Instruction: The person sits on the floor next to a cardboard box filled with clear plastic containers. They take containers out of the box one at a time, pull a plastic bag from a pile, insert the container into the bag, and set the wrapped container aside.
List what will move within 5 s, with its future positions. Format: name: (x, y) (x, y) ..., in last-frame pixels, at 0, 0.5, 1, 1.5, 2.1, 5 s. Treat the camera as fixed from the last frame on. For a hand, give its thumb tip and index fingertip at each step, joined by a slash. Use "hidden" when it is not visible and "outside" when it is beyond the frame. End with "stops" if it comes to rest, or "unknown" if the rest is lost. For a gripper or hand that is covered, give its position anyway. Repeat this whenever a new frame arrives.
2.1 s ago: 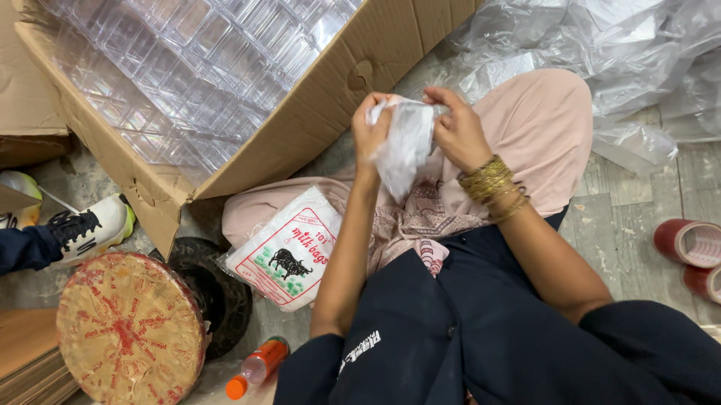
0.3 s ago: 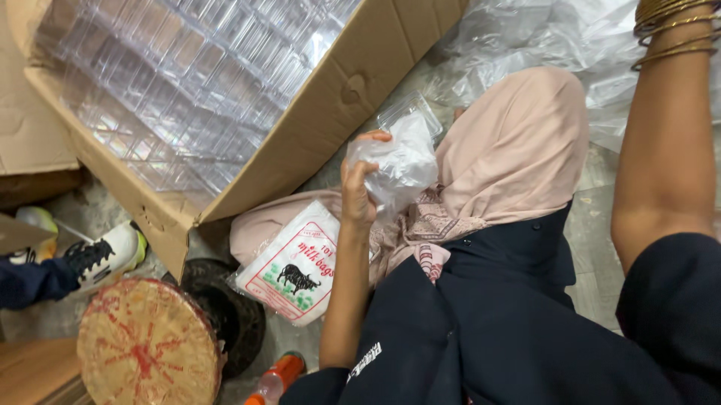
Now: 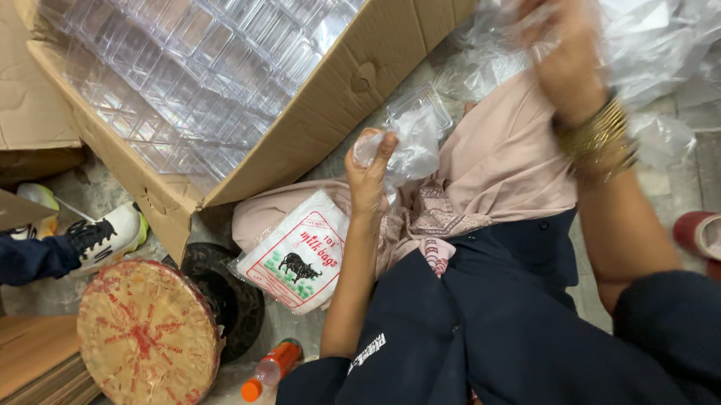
bunch of thin plastic bags: (403, 152) (408, 168) (409, 171) (411, 177) (372, 146) (360, 89)
clear plastic container: (420, 113) (420, 113) (420, 113) (420, 113) (433, 120) hidden
pile of bagged containers: (608, 51) (608, 51) (608, 51) (608, 51) (608, 51) outside
left hand: (393, 138)/(389, 143) (404, 144)/(398, 143) (409, 146)/(406, 148) (411, 156)/(414, 159) (423, 118)/(406, 87) (416, 100)/(412, 86)

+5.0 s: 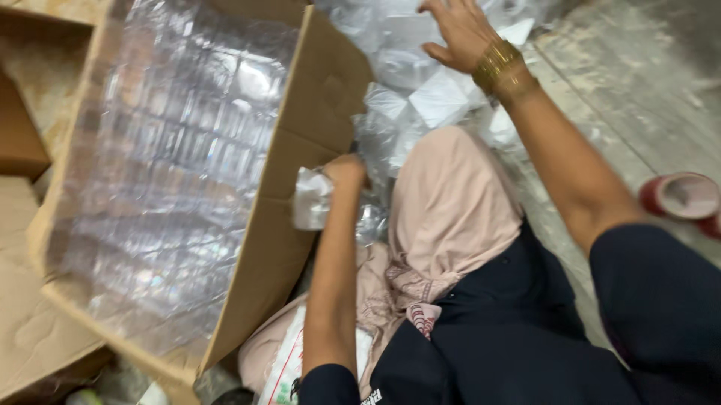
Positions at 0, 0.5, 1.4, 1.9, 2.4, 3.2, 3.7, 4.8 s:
bunch of thin plastic bags: (315, 197) (326, 204) (365, 165) (361, 218) (337, 277) (358, 262) (370, 265) (367, 271)
pile of bagged containers: (417, 79) (431, 88) (433, 54) (440, 54) (434, 89) stops
left hand: (366, 185)/(358, 175) (386, 185)/(358, 169) (423, 138)/(386, 116) (354, 213)/(355, 186) (321, 297)/(325, 252) (336, 247)/(336, 245) (351, 254)/(363, 240) (358, 248)/(365, 247)
right hand: (420, 46)/(420, 4) (500, 169)/(566, 110) (504, 94)/(535, 39) (491, 98)/(530, 61) unknown

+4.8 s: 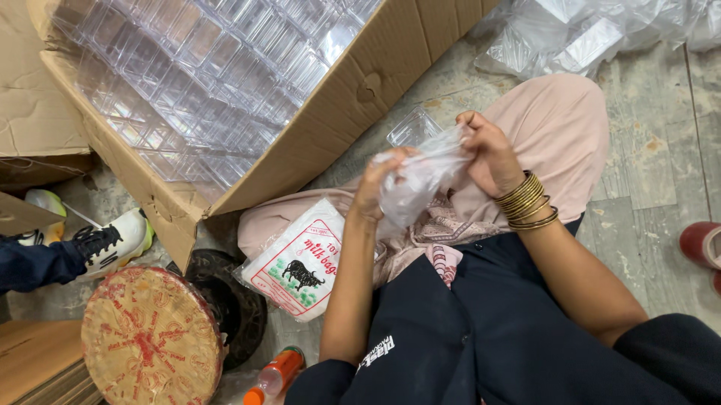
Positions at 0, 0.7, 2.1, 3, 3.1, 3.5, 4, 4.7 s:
bunch of thin plastic bags: (400, 191) (379, 170) (391, 190) (402, 169) (404, 167) (398, 168) (403, 168) (406, 170)
clear plastic container: (415, 132) (414, 134) (425, 177) hidden hidden hidden hidden hidden
thin clear plastic bag: (428, 169) (413, 150) (416, 186) hidden hidden hidden hidden hidden
left hand: (403, 165)/(408, 168) (399, 134)/(387, 113) (423, 146)/(430, 144) (381, 141)/(391, 140) (385, 142)/(387, 136) (391, 146)/(390, 148) (398, 149)/(390, 151) (401, 147)/(401, 145)
right hand: (461, 135)/(458, 127) (445, 134)/(437, 114) (445, 144)/(445, 149) unknown

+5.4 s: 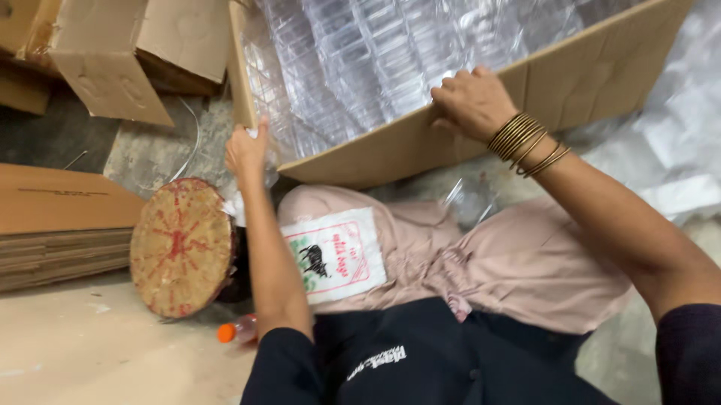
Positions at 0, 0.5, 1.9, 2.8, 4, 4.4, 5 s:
large cardboard box of clear containers: (428, 62) (462, 41) (342, 92) (391, 74) (422, 112) stops
bunch of thin plastic bags: (242, 191) (299, 203) (327, 226) (399, 256) (439, 259) (447, 257) (476, 232)
left hand: (264, 115)/(245, 125) (306, 141)/(309, 163) (383, 199)/(366, 211) (442, 244)/(436, 238) (466, 245)/(471, 215) (485, 208)/(473, 194) (518, 199)/(491, 177)
right hand: (435, 125)/(439, 99) (504, 124)/(510, 107) (483, 215)/(508, 177) (695, 274)/(719, 270) (664, 282)/(674, 261) (705, 286)/(713, 267) (662, 311)/(681, 291)

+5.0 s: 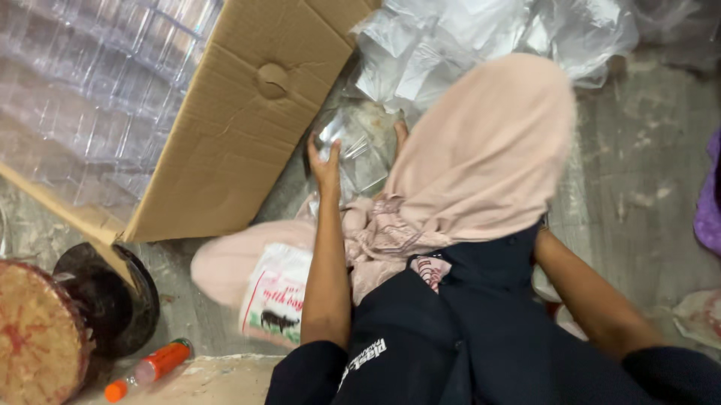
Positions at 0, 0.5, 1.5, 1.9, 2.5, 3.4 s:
bunch of thin plastic bags: (321, 180) (333, 194) (122, 275) (101, 226) (46, 252) (73, 191)
clear plastic container: hidden hidden hidden (173, 92) (150, 86) (258, 92)
left hand: (340, 133)/(313, 121) (351, 153)/(335, 154) (132, 192)/(111, 191) (101, 136)/(63, 140) (134, 169)/(62, 163) (243, 140)/(141, 60)
right hand: (484, 178)/(491, 155) (493, 128)/(519, 106) (372, 141)/(370, 100) (186, 101)/(158, 55) (174, 108)/(161, 55) (340, 136)/(335, 55)

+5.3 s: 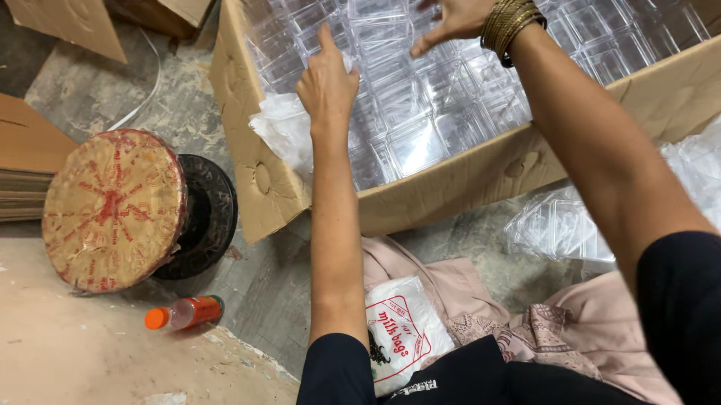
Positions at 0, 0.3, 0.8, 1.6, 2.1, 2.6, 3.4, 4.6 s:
bunch of thin plastic bags: (287, 126) (287, 125) (335, 131) (489, 270) (530, 308) (560, 299) (508, 232) (535, 324)
stack of clear plastic containers: (381, 51) (377, 50) (455, 17) (582, 199) (676, 243) stops
thin clear plastic bag: hidden hidden hidden hidden hidden (638, 292) (585, 245) (565, 317)
left hand: (355, 69)/(320, 25) (342, 75)/(326, 16) (375, 76)/(371, 6) (484, 235)/(500, 211) (546, 284)/(543, 275) (576, 286)/(590, 280) (650, 217)/(645, 196) (586, 282)/(571, 287)
right hand: (407, 62)/outside (388, 84)/(379, 4) (472, 92)/(470, 6) (563, 254)/(603, 172) (605, 329)/(619, 300) (667, 302)/(701, 257) (612, 253)/(640, 210) (609, 296)/(612, 272)

